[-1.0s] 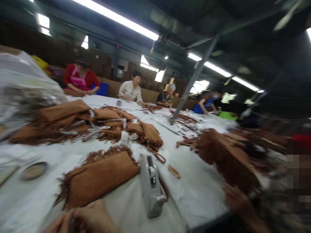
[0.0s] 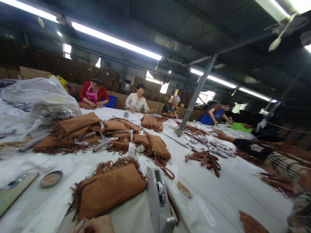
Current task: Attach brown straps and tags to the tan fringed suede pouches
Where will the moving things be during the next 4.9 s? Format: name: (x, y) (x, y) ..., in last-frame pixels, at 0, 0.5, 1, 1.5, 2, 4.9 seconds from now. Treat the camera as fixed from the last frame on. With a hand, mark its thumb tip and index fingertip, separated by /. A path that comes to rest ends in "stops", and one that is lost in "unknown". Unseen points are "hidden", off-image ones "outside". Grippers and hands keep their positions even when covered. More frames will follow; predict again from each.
white tissue paper strip: hidden hidden hidden (23, 212) (23, 212) outside
right hand: (99, 206)/(95, 219) (83, 220)/(85, 227) unknown

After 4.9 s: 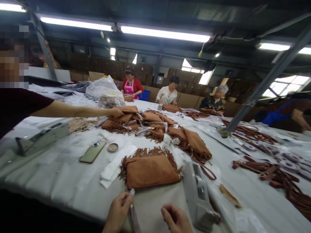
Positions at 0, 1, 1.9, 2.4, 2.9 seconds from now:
brown strap in clear plastic sleeve: (134, 214) (133, 214) (133, 212) (124, 212) (125, 210)
left hand: (134, 191)/(134, 200) (133, 193)/(136, 201) (132, 191)/(133, 191) (130, 192)/(130, 192) (130, 190)/(130, 191)
right hand: (162, 209)/(162, 217) (133, 190)/(136, 198) (133, 192)/(134, 197) (133, 188)/(135, 192) (142, 188)/(142, 186)

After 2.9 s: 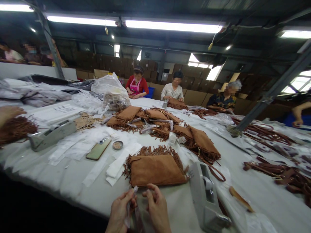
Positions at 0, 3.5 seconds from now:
tan fringed suede pouch: (155, 170) (206, 133)
left hand: (135, 189)/(134, 190) (158, 155)/(159, 158)
right hand: (146, 188)/(146, 186) (207, 121)/(205, 121)

